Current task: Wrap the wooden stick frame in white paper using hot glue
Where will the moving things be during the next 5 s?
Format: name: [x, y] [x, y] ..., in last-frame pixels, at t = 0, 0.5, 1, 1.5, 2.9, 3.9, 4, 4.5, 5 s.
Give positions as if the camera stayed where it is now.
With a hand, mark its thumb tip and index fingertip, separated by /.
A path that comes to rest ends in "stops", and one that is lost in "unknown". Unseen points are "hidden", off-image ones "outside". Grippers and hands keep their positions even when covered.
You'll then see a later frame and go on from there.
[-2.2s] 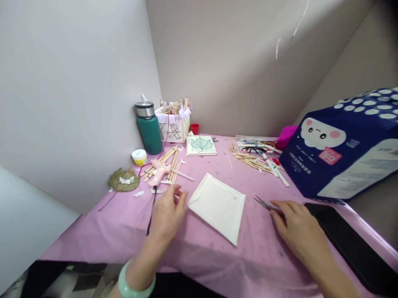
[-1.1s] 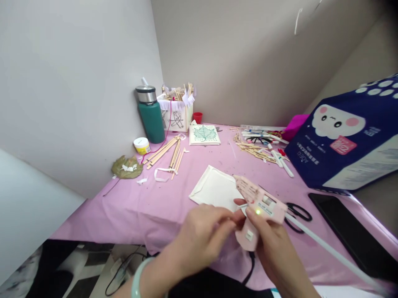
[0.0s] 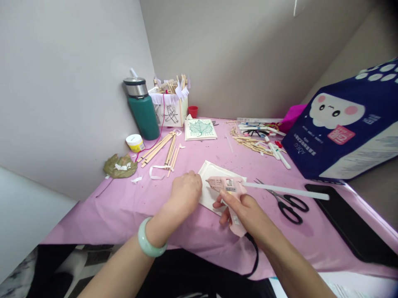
pink hot glue gun: [230, 190] [229, 193] [217, 189] [215, 188] [243, 195] [251, 193] [251, 194] [248, 190] [233, 181]
left hand: [196, 184]/[196, 184] [193, 182]/[195, 184] [192, 182]/[194, 184] [192, 183]/[195, 184] [192, 188]/[196, 188] [208, 182]/[204, 170] [209, 182]/[205, 170] [203, 174]/[204, 167] [196, 175]/[198, 176]
right hand: [220, 190]/[215, 205] [217, 193]/[214, 209] [206, 191]/[210, 208] [204, 190]/[210, 209] [232, 194]/[228, 207] [240, 191]/[234, 205] [240, 191]/[234, 205] [236, 189]/[232, 203] [223, 181]/[222, 198]

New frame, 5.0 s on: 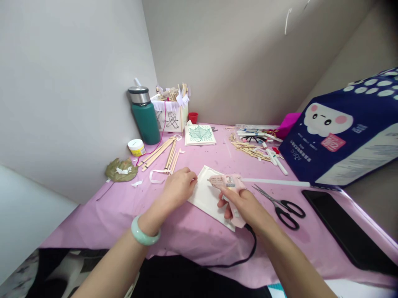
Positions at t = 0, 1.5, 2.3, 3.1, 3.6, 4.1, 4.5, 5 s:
pink hot glue gun: [230, 186] [221, 177] [221, 181] [246, 194] [263, 192] [283, 200] [205, 157] [157, 154]
left hand: [194, 180]/[196, 181] [198, 176]/[198, 178] [198, 176]/[199, 178] [203, 182]/[202, 180] [203, 189]/[200, 183] [215, 199]/[218, 194] [198, 180]/[197, 180] [154, 161]/[152, 162]
right hand: [220, 186]/[220, 203] [210, 175]/[213, 190] [210, 182]/[217, 197] [235, 191]/[233, 206] [251, 188]/[243, 200] [282, 196]/[261, 195] [236, 197]/[230, 194] [238, 189]/[236, 186]

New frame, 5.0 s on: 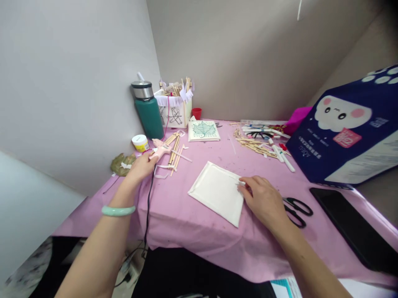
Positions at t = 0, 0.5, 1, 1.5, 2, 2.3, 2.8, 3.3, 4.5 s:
white paper-wrapped square frame: [218, 191] [221, 191] [227, 185] [225, 183] stops
left hand: [158, 157]/[156, 157] [187, 190]/[189, 191] [200, 192]/[201, 188] [196, 194]/[199, 193] [199, 194]/[203, 195] [199, 195]/[203, 197] [172, 174]/[174, 165] [162, 165]/[156, 157] [199, 195]/[200, 200]
right hand: [242, 186]/[240, 182] [276, 175]/[288, 158] [250, 194]/[251, 182] [209, 202]/[205, 196] [207, 200]/[204, 194] [217, 198]/[213, 191] [219, 199]/[213, 189] [202, 196]/[201, 199] [208, 198]/[203, 195]

